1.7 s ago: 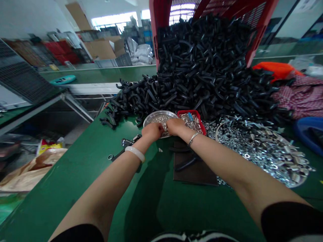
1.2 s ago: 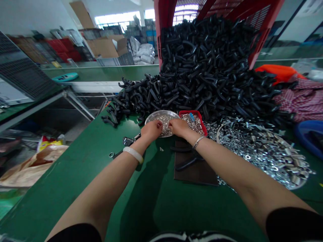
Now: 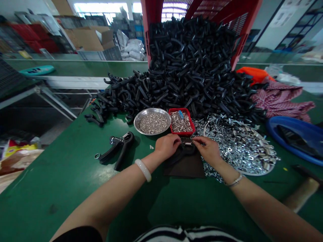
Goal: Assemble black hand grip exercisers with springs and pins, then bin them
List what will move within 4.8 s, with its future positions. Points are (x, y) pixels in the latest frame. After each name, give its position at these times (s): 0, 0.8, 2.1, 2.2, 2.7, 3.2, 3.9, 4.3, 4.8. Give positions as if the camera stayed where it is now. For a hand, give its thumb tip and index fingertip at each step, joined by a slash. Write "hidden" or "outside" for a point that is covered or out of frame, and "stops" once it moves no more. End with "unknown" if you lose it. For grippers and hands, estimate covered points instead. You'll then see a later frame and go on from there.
black hand grip exerciser: (183, 151) (183, 151) (177, 151) (177, 151) (176, 152) (180, 153) stops
left hand: (180, 143)/(180, 142) (180, 143)/(179, 143) (171, 138)/(176, 137) (172, 139)/(176, 138) (172, 141)/(175, 137) (182, 144)/(183, 144) (183, 144)/(182, 143) (182, 146)/(182, 145) (180, 145)/(184, 142)
right hand: (195, 141)/(192, 140) (196, 146)/(190, 142) (185, 147)/(184, 147) (186, 147)/(184, 147) (186, 149)/(182, 149) (188, 158)/(183, 149) (190, 159)/(185, 150) (191, 159)/(185, 151) (235, 162)/(235, 149)

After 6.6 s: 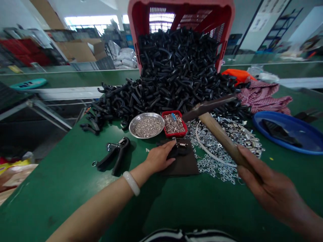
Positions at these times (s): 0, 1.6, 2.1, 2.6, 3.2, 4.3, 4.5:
black hand grip exerciser: (177, 150) (120, 151) hidden hidden (119, 153) stops
wooden-handled hammer: (218, 132) hidden hidden (283, 166) (291, 167) stops
single black plastic grip handle: hidden hidden hidden (174, 94) (194, 139) (207, 144) (204, 146)
metal spring: hidden hidden hidden hidden (245, 133) (229, 136) (221, 140)
left hand: (173, 159)/(175, 142) (133, 128)/(128, 128) (165, 108)/(164, 101) (179, 94)/(176, 94) (198, 143)/(196, 144) (218, 141)/(214, 140) (215, 143)/(211, 143)

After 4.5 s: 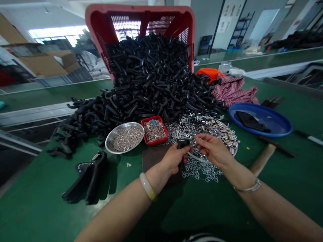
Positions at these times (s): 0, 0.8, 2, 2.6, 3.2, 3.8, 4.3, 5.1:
single black plastic grip handle: (182, 151) (180, 164) (176, 169) (171, 174) (163, 162) (168, 164) (164, 164) (165, 166)
metal spring: (196, 142) (188, 142) (180, 146) (183, 156) (169, 150) (168, 147) stops
left hand: (192, 146)/(188, 146) (186, 152)/(187, 154) (184, 157)/(184, 161) (184, 171)/(182, 167) (164, 149)/(169, 151) (170, 146)/(173, 152) (167, 145)/(169, 150) (169, 147)/(170, 152)
right hand: (196, 139)/(196, 137) (190, 141)/(192, 134) (180, 146)/(180, 143) (180, 150)/(180, 150) (175, 135)/(176, 135) (171, 151)/(173, 150) (185, 129)/(182, 132) (199, 133)/(195, 127)

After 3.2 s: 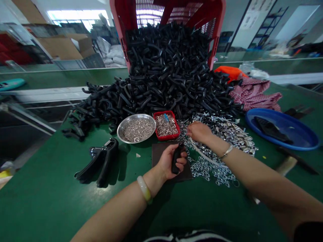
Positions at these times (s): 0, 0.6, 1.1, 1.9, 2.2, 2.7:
metal spring: (184, 147) (182, 144) (178, 143) (181, 144) (184, 145) (176, 141)
black adjustment screw knob: hidden hidden hidden (217, 128) (194, 140) (175, 157)
left hand: (179, 146)/(183, 149) (184, 144)/(186, 150) (181, 142)/(182, 147) (183, 144)/(183, 149) (180, 142)/(186, 149) (165, 143)/(177, 156)
right hand: (187, 133)/(189, 133) (184, 149)/(186, 148) (200, 128)/(195, 131) (216, 134)/(211, 128) (191, 142)/(192, 136) (187, 173)/(173, 163)

